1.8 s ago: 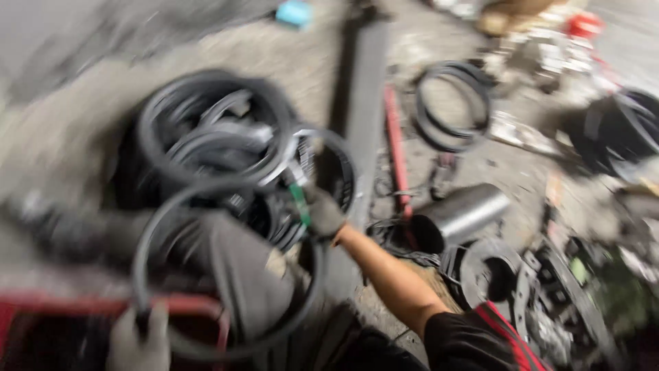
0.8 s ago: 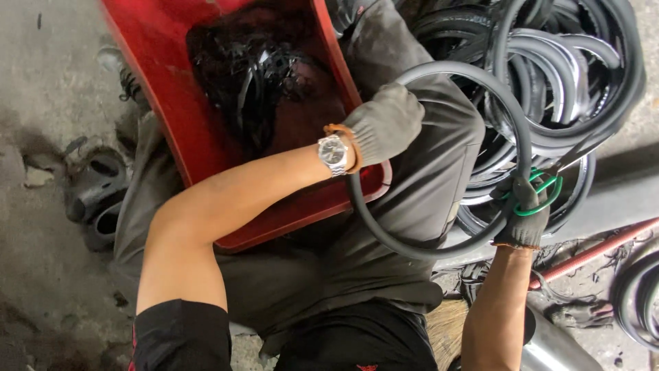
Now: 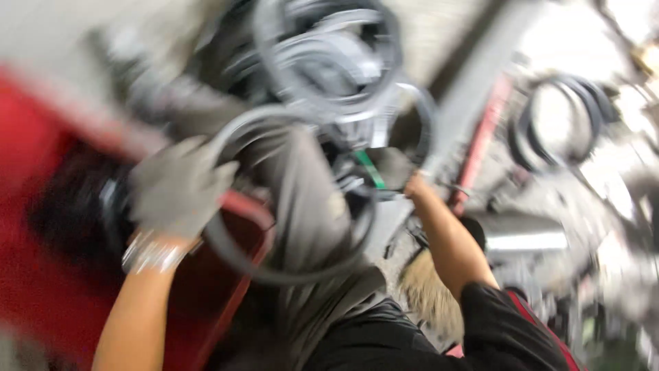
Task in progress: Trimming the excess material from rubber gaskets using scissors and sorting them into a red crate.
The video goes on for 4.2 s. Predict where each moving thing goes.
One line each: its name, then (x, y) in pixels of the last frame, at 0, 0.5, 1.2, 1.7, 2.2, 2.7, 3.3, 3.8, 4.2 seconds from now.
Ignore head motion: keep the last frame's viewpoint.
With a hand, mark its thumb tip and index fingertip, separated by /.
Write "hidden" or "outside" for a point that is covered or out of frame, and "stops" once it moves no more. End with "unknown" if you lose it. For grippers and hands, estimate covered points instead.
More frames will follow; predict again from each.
smooth black rubber gasket: (288, 194) (384, 139) (575, 121) stops
black rubber gasket with ragged edges: (327, 49) (327, 49) (327, 49) (327, 49) (319, 29) outside (184, 84) outside (104, 260)
green-handled scissors: (366, 165) (474, 148) (512, 163) (363, 104) (271, 78) outside (420, 8) (201, 106) (213, 117)
left hand: (233, 166)/(222, 141) (183, 163)/(172, 158) (185, 171)/(178, 166) (221, 185)/(211, 177) (226, 185)/(220, 179) (237, 196)/(232, 189) (73, 210)/(76, 183) outside (6, 335)/(1, 313)
right hand: (358, 172)/(366, 166) (453, 157)/(435, 164) (512, 158)/(507, 148) (355, 118)/(372, 117) (273, 98)/(297, 75) outside (358, 84)/(354, 35) (183, 136)/(178, 141) (193, 133)/(186, 134)

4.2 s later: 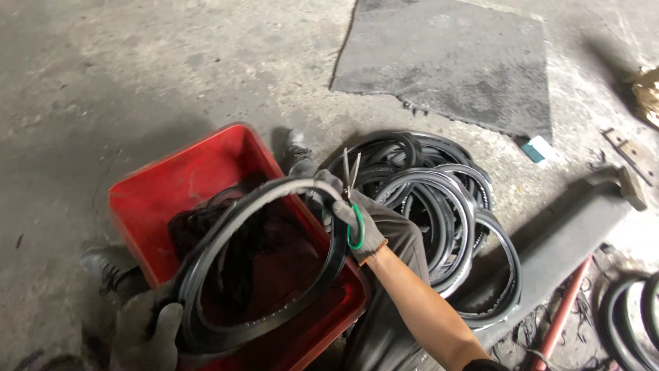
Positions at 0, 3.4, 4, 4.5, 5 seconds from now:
black rubber gasket with ragged edges: (263, 266) (290, 236) (296, 237) (252, 263) (273, 215)
right hand: (339, 204)/(327, 206) (229, 267)/(228, 254) (230, 267)/(223, 248) (284, 182)/(299, 174) (321, 168)/(321, 148)

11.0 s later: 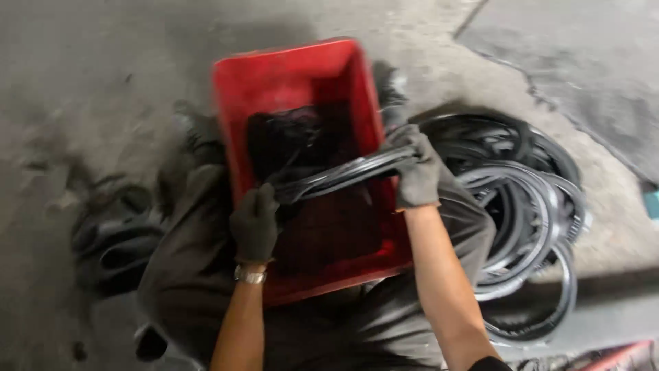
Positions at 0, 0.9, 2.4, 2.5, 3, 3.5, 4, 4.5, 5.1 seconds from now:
black rubber gasket with ragged edges: (340, 177) (348, 162) (374, 184) (379, 188) (385, 173) (351, 187) (337, 210) (344, 229) (373, 192)
thin black rubber strip: hidden hidden (252, 146) (263, 153) hidden hidden hidden hidden (275, 144)
left hand: (265, 188)/(274, 192) (338, 158)/(336, 159) (177, 105)/(197, 122) (203, 113)/(236, 121) (302, 138)/(291, 117) (281, 148)/(277, 154) (363, 201)/(345, 194) (344, 196)/(323, 205) (249, 85)/(232, 93)
right hand: (394, 149)/(401, 137) (367, 151)/(378, 148) (437, 183)/(439, 168) (436, 182)/(443, 166) (445, 185)/(449, 169) (402, 203)/(413, 189) (340, 230)/(354, 221) (339, 241)/(348, 237) (421, 233)/(426, 218)

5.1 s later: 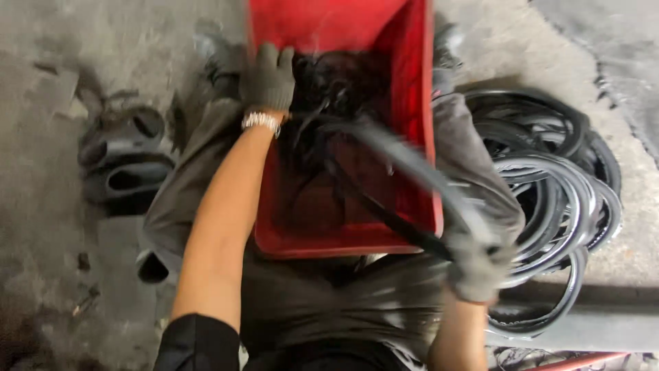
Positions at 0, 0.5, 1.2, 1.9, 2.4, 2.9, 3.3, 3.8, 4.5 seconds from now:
black rubber gasket with ragged edges: (399, 188) (454, 180) (389, 141) (412, 163) (421, 171) (411, 174) (410, 175) (411, 166) (401, 182)
left hand: (292, 47)/(273, 52) (312, 98)/(314, 93) (306, 131)/(300, 124) (437, 189)/(434, 181) (440, 198)/(447, 185) (420, 123)/(432, 135) (461, 175)/(458, 172) (367, 261)/(373, 264) (439, 165)/(438, 160)
right hand: (442, 241)/(450, 226) (551, 265)/(523, 264) (499, 166)/(478, 168) (462, 158)/(457, 154) (470, 160)/(479, 162) (508, 191)/(499, 182) (508, 189)/(494, 180) (490, 176)/(484, 168) (465, 181)/(469, 157)

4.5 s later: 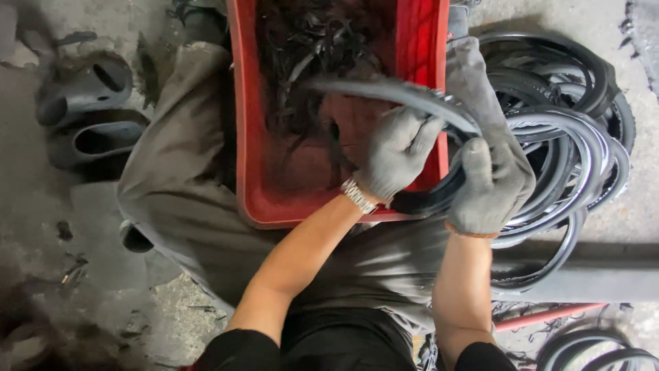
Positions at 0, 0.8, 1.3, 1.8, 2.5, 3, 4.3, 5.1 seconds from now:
black rubber gasket with ragged edges: (396, 139) (379, 127) (416, 83) (415, 97) (396, 97) (388, 111) (464, 82) (448, 90)
thin black rubber strip: hidden (395, 180) (337, 188) (310, 177) hidden hidden (389, 93) (377, 116)
left hand: (442, 119)/(442, 113) (366, 224)/(349, 216) (258, 211)/(249, 215) (220, 128)/(235, 122) (380, 173)/(382, 174) (367, 146)/(382, 145) (348, 70)/(367, 76) (404, 172)/(385, 169)
right hand: (473, 140)/(478, 109) (450, 123)/(443, 117) (548, 67)/(515, 86) (555, 66)/(520, 71) (435, 101)/(428, 91) (392, 114)/(387, 107) (578, 100)/(525, 108) (457, 114)/(438, 113)

